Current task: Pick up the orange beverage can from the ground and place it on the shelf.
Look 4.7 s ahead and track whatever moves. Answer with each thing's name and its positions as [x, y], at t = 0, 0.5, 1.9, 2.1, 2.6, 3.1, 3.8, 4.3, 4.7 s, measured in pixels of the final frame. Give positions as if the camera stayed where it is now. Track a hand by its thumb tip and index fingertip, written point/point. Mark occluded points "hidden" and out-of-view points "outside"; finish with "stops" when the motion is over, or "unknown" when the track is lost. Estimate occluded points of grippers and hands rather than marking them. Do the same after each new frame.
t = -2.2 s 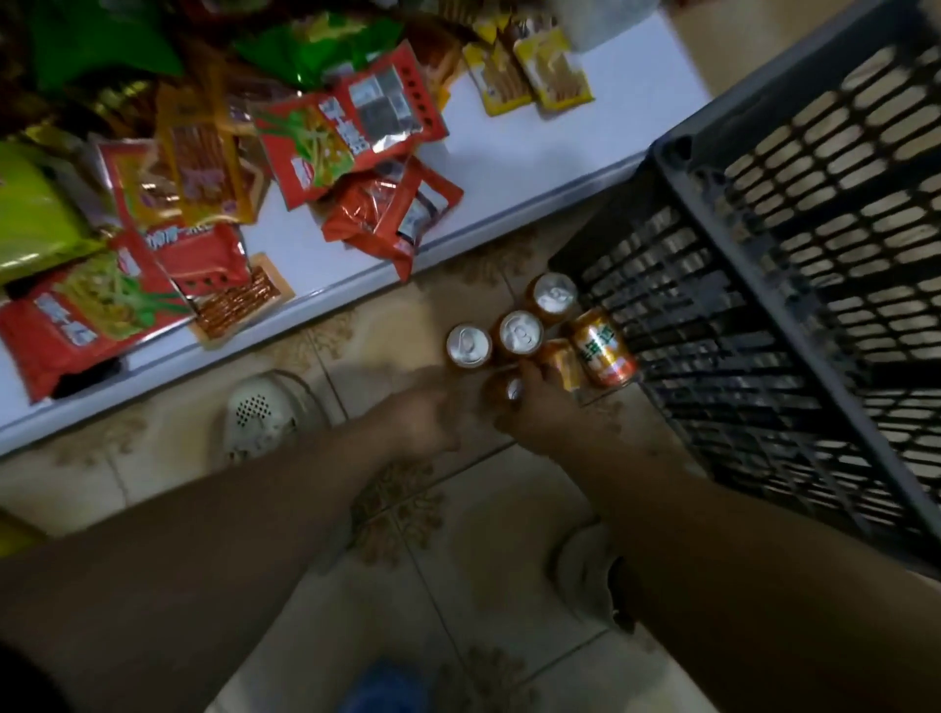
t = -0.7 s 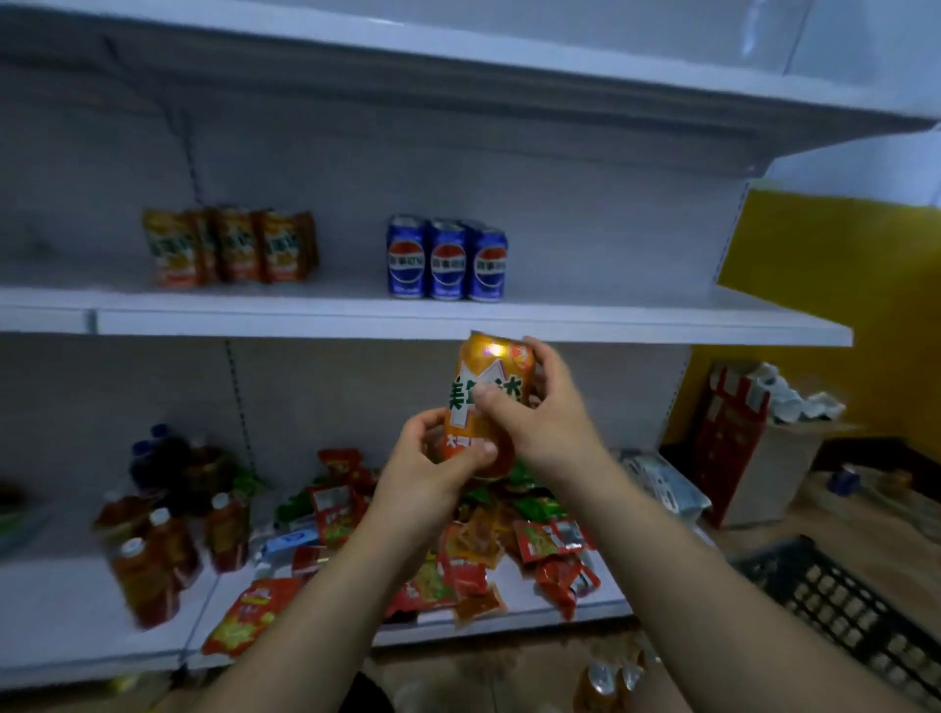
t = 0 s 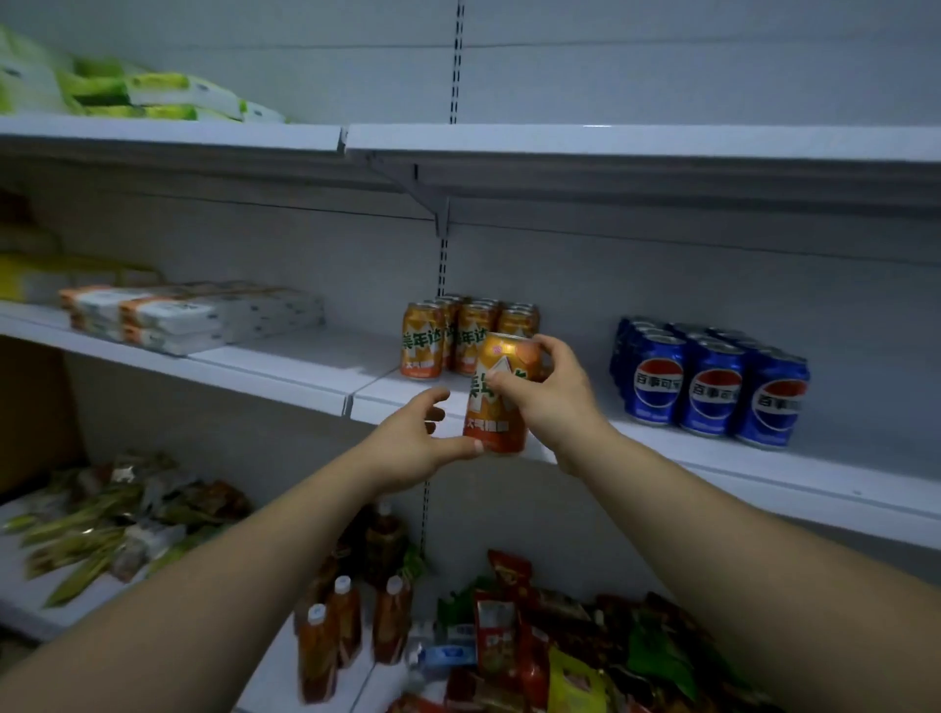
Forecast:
orange Mirinda can: [501, 393] [480, 365] [463, 349] stops
orange Mirinda can: outside outside outside outside outside outside outside outside [841, 637]
left hand: [484, 436]/[450, 384] [429, 396]/[423, 386] [532, 451]/[509, 410] [682, 566]/[643, 501] outside outside outside outside outside/[783, 594]
right hand: [488, 369]/[528, 330] [465, 355]/[496, 323] [560, 393]/[597, 365] [709, 488]/[748, 445] outside outside outside outside [794, 599]/[846, 504]

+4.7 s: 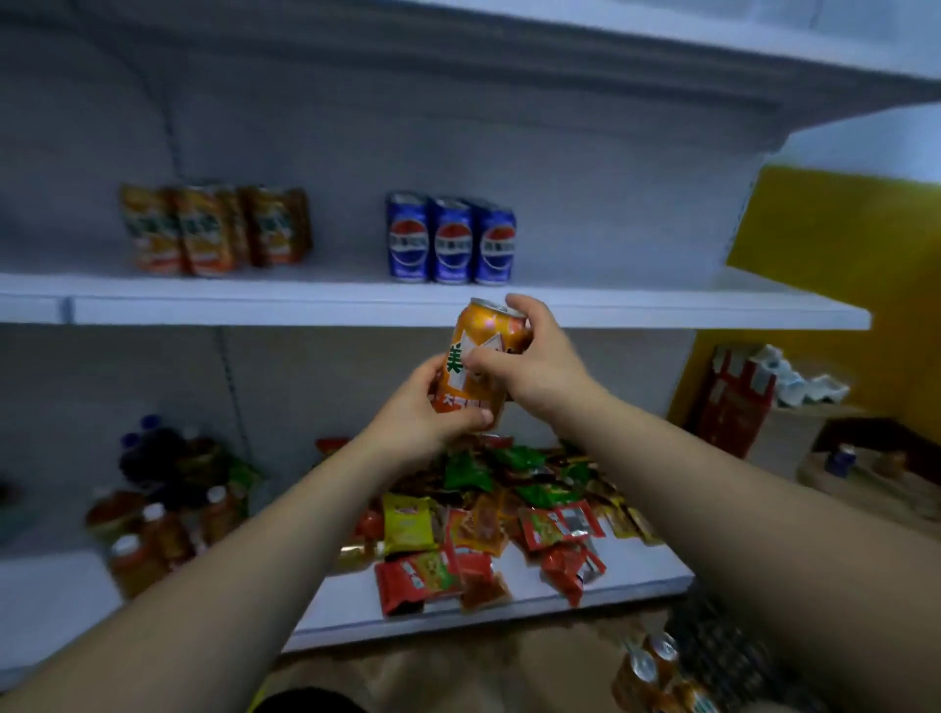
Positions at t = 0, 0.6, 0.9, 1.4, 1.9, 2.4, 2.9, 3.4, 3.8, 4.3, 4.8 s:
orange Mirinda can: [478, 363] [296, 251] [280, 246] [268, 237] stops
orange Mirinda can: [635, 681] [635, 681] [635, 681] [635, 681] [635, 681] [635, 681] [635, 681] [635, 681] [626, 678] [632, 616] [602, 431]
left hand: [487, 418]/[469, 361] [246, 306]/[217, 275] [231, 288]/[197, 288] [230, 288]/[196, 279] [231, 288]/[200, 281] [458, 405]/[436, 371] [656, 615]/[628, 579] [653, 681]/[632, 660] [609, 691]/[595, 661] [629, 652]/[626, 613] [607, 484]/[582, 434]
right hand: [462, 354]/[501, 291] [272, 238]/[320, 186] [259, 240]/[289, 211] [259, 264]/[279, 241] [257, 259]/[287, 255] [470, 351]/[497, 324] [678, 544]/[699, 526] [684, 652]/[694, 658] [622, 672]/[630, 647] [644, 591]/[645, 576] [602, 410]/[624, 389]

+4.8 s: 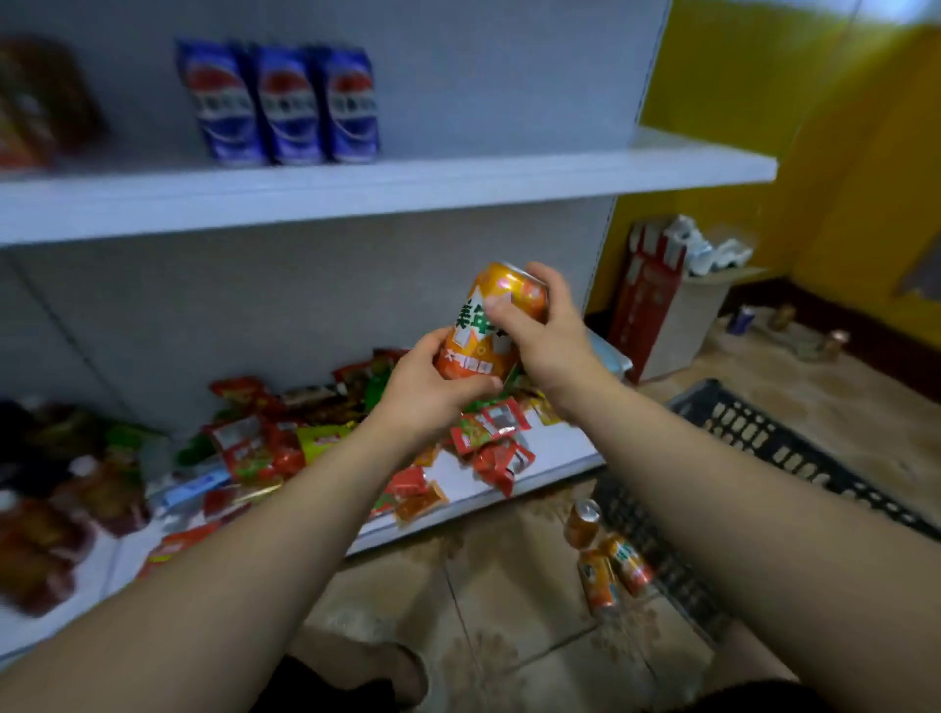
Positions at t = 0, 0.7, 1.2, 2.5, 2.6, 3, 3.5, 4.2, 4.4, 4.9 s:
orange Mirinda can: [493, 325] [28, 142] [51, 115] outside outside outside outside stops
left hand: [501, 384]/[472, 332] [40, 244]/outside outside outside outside outside outside [591, 499]/[567, 452] [593, 520]/[575, 486] [558, 574]/[552, 565]
right hand: [488, 300]/[516, 272] outside/[47, 32] outside/[65, 34] outside outside outside outside [625, 448]/[652, 432] [637, 491]/[656, 481] [575, 574]/[601, 574]

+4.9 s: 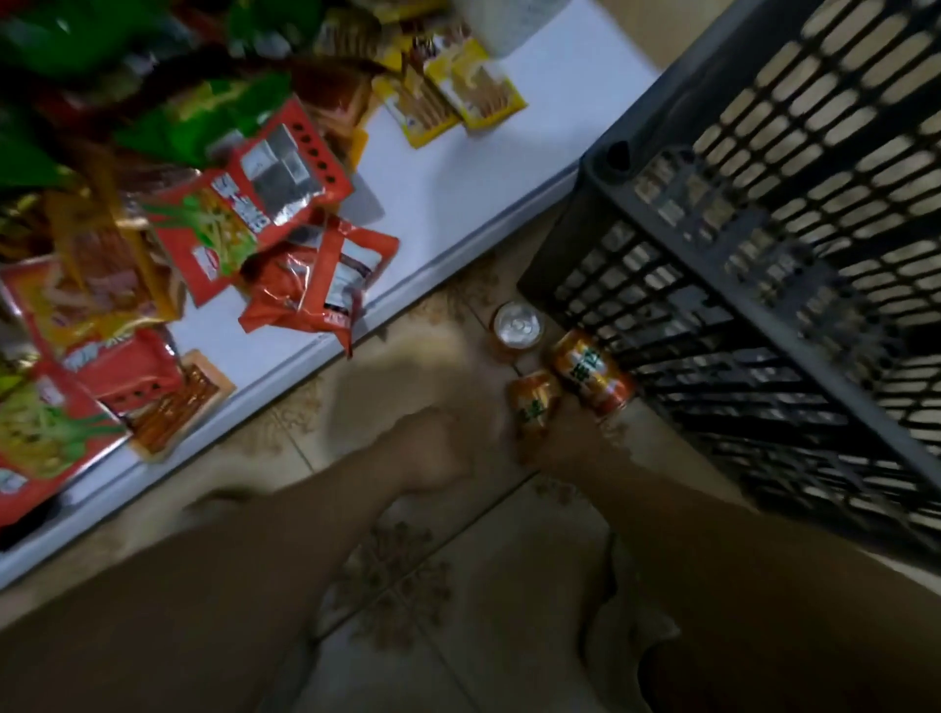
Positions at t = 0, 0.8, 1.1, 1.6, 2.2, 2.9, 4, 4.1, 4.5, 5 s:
orange Mirinda can: [591, 372] [591, 372] [591, 372] [591, 372] [591, 372] [591, 372] [591, 372] [591, 372] [585, 369] [556, 402]

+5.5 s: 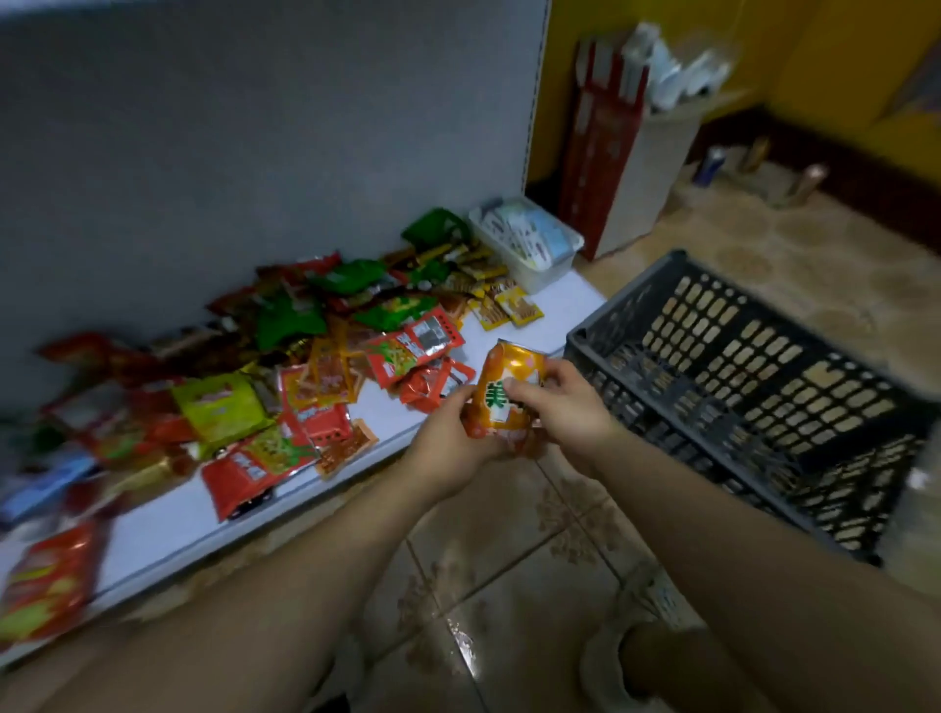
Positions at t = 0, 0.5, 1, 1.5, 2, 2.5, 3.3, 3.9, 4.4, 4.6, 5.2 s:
orange Mirinda can: [507, 390] [17, 181] hidden outside outside outside stops
orange Mirinda can: [536, 434] [536, 434] [536, 434] [536, 434] [536, 434] [536, 434] [536, 434] [536, 434] [527, 419] [518, 380] [111, 42]
left hand: [517, 445]/[496, 391] [90, 344]/outside unknown
right hand: [503, 384]/[520, 368] outside/[10, 18] unknown

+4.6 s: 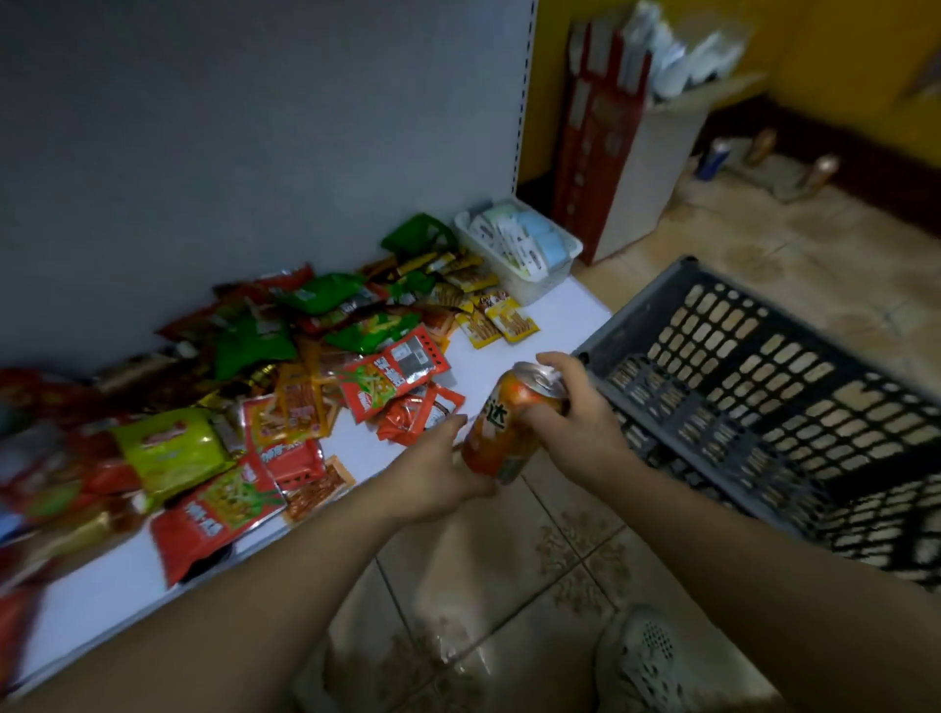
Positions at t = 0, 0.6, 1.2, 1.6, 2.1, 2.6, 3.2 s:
orange Mirinda can: [510, 422] hidden hidden hidden hidden hidden outside

